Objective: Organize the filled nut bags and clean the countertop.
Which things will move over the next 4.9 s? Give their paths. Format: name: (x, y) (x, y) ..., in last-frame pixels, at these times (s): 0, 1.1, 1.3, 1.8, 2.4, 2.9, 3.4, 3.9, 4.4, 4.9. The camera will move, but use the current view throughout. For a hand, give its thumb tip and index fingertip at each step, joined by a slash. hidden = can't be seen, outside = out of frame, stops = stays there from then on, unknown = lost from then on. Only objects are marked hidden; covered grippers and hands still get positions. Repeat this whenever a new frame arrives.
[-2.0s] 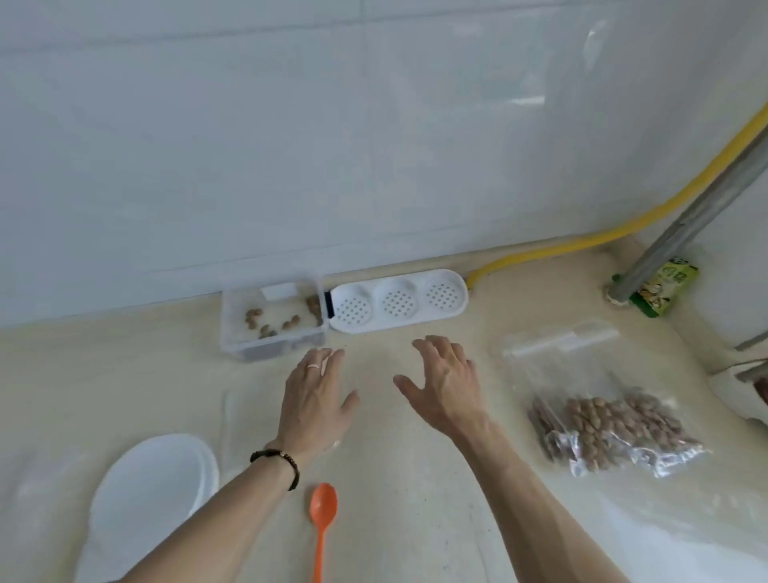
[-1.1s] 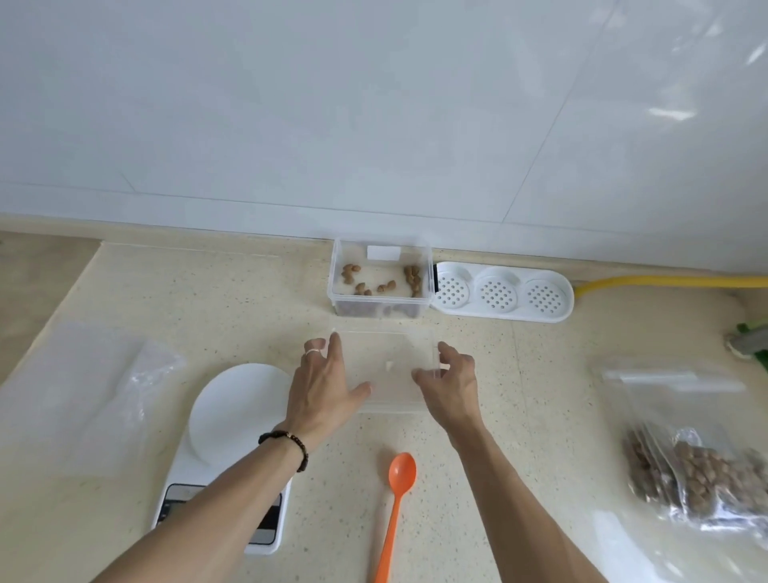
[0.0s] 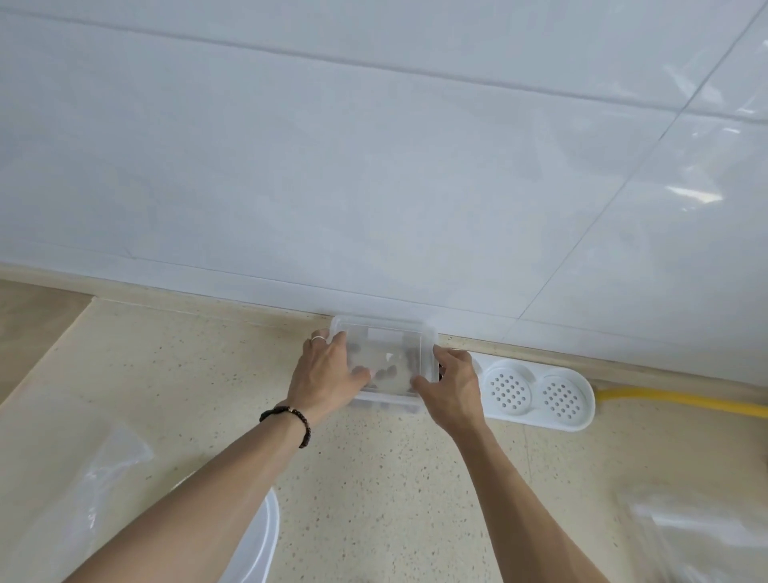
orange plastic spoon: outside outside outside outside outside outside (514, 485) (540, 390) (526, 389) (527, 397)
left hand: (371, 365)/(352, 351) (400, 400)/(394, 342) (400, 400)/(395, 342) (388, 482)/(368, 418) outside outside (480, 509)/(461, 520) (510, 381)/(499, 394) (494, 379)/(486, 387) (491, 375)/(480, 369)
right hand: (415, 375)/(436, 345) (424, 367)/(429, 378) (424, 369)/(424, 373) (422, 433)/(442, 414) outside outside (526, 476)/(528, 492) (550, 389)/(543, 392) (534, 399)/(529, 398) (551, 386)/(549, 378)

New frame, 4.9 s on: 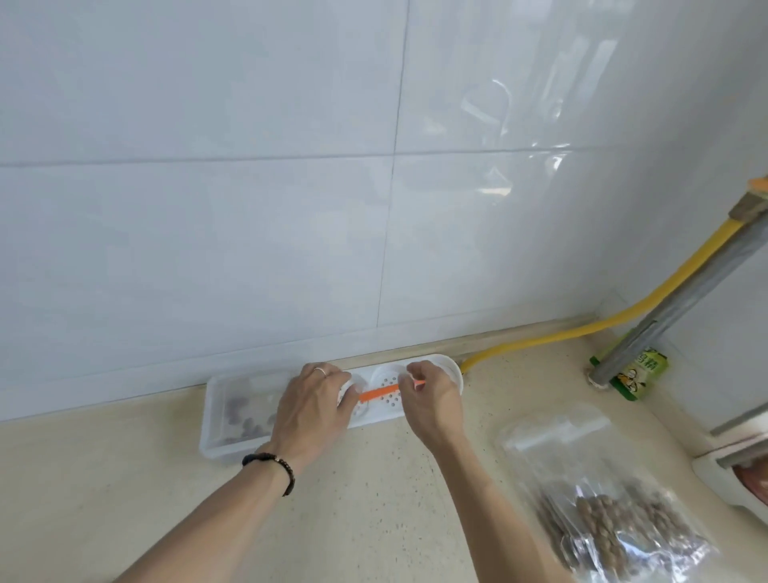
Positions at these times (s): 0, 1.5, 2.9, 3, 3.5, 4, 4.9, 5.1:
left hand: (355, 382)/(350, 381) outside unknown
right hand: (405, 373)/(406, 367) outside unknown

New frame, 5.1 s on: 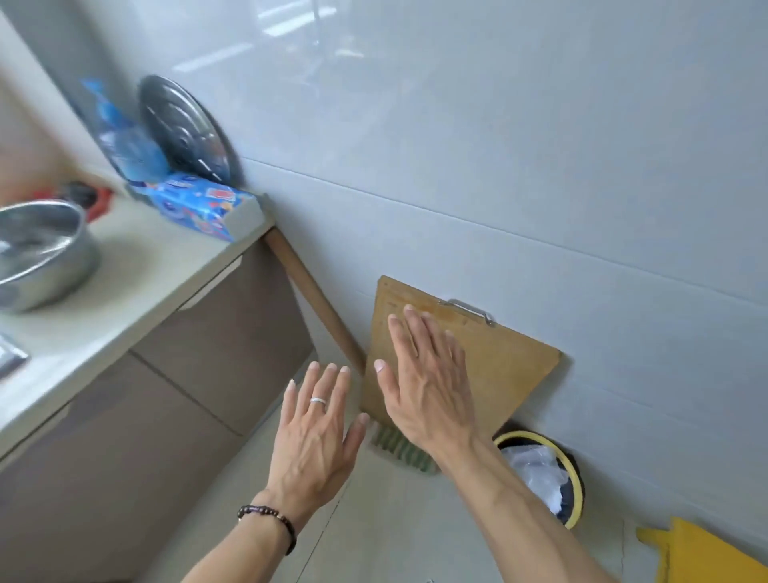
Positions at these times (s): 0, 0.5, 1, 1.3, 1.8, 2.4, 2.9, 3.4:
left hand: (361, 415)/(341, 376) outside unknown
right hand: (381, 359)/(393, 322) outside unknown

